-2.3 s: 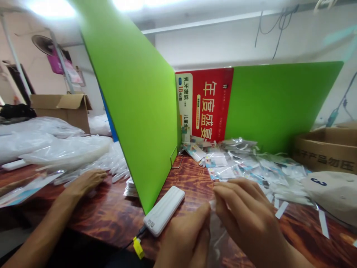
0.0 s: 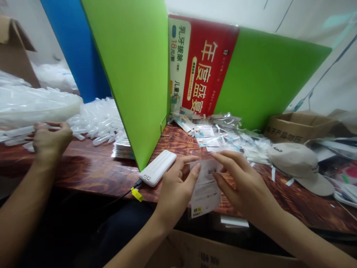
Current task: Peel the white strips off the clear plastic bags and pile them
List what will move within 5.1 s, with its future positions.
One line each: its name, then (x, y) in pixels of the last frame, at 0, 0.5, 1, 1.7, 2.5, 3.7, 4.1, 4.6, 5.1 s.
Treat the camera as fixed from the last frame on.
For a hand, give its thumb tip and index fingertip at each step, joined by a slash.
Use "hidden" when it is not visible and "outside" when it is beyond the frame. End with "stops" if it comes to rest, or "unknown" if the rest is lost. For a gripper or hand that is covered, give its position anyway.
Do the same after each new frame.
clear plastic bag with printed card: (205, 188) (208, 194) (215, 206) (217, 194) (215, 184) hidden hidden hidden hidden
clear plastic bag with printed card: hidden hidden hidden hidden hidden (244, 137) (244, 137) (243, 137) (203, 153)
left hand: (201, 165)/(199, 161) (200, 165)/(195, 164) (205, 170)/(196, 167) (197, 172)/(194, 176) (209, 183)/(194, 153) unknown
right hand: (219, 174)/(210, 160) (222, 167)/(222, 163) (222, 164)/(217, 162) (232, 166)/(225, 162) (244, 160)/(234, 152) unknown

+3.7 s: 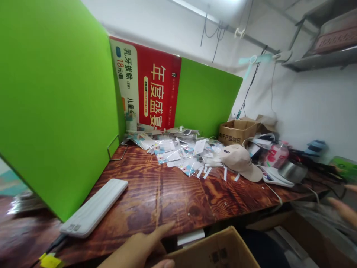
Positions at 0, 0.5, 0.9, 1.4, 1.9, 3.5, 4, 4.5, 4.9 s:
clear plastic bag with printed card: (200, 147) (200, 147) (199, 147) (143, 178) (140, 204) (159, 232) (155, 260) outside (157, 255)
white paper strip: hidden hidden hidden hidden hidden (175, 198) (161, 195) (184, 186) (197, 181)

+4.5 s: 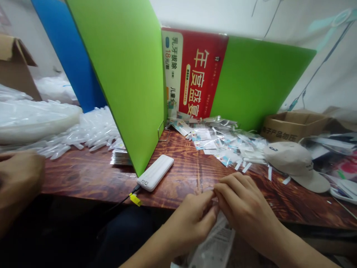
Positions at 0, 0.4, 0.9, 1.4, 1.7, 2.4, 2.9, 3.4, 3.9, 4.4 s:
clear plastic bag with printed card: (216, 242) (212, 220) (196, 197) (196, 206) (204, 226) (215, 210) (211, 208) (211, 206) (238, 230) hidden
white paper strip: (235, 171) (248, 170) hidden hidden hidden hidden hidden hidden hidden hidden
left hand: (219, 205)/(223, 214) (207, 190)/(214, 188) (187, 168)/(184, 163) (189, 174)/(188, 170) (198, 184)/(197, 178) (192, 189)/(197, 190) (190, 185)/(195, 186) (209, 199)/(190, 164) (224, 248)/(206, 188) (200, 173)/(197, 167)
right hand: (219, 191)/(213, 196) (262, 161)/(260, 166) outside (215, 185)/(219, 194) (218, 186)/(213, 183) (227, 185)/(220, 183) (224, 190)/(216, 181) (224, 185)/(218, 168) (215, 200)/(205, 181) (314, 156)/(285, 149)

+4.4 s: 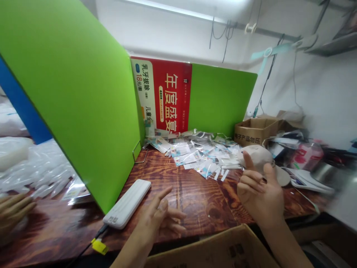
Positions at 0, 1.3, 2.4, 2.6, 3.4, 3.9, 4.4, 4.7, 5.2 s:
clear plastic bag with printed card: hidden (164, 188) (165, 209) (167, 213) (163, 209) (167, 214) (158, 235) (179, 245) (186, 262)
white paper strip: hidden hidden (186, 213) (188, 216) (183, 213) (185, 227) (183, 194) (176, 184) hidden
left hand: (170, 197)/(173, 188) (169, 211)/(161, 190) (147, 219)/(164, 192) (152, 219)/(166, 195) (152, 215)/(163, 188) (156, 226)/(169, 195) (169, 252)/(176, 204) (168, 214)/(175, 191) (178, 222)/(187, 213)
right hand: (260, 161)/(240, 158) (168, 177)/(172, 180) (186, 248)/(163, 226) (184, 246)/(159, 228) (174, 230)/(155, 222) (160, 250)/(144, 246) (161, 251)/(141, 244) (170, 207)/(162, 211) (174, 212)/(173, 220)

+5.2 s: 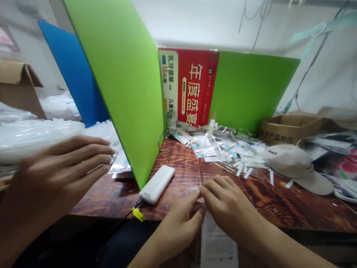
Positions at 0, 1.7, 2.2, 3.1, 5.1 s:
clear plastic bag with printed card: (218, 242) (207, 223) (211, 232) (204, 204) hidden
left hand: (208, 207)/(216, 200) (194, 189)/(192, 186) (195, 192)/(195, 184) (198, 195)/(189, 171) (201, 210)/(203, 203)

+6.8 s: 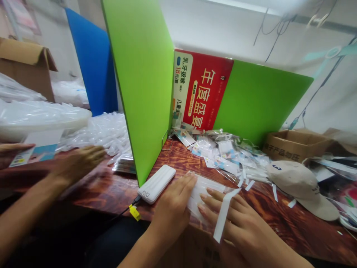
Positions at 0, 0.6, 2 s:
clear plastic bag with printed card: (208, 201) (203, 200) (216, 228)
left hand: (182, 203)/(197, 179) (184, 199)/(199, 180) (228, 247)/(229, 239)
right hand: (221, 232)/(197, 210) (212, 233)/(190, 211) (233, 223)/(221, 218)

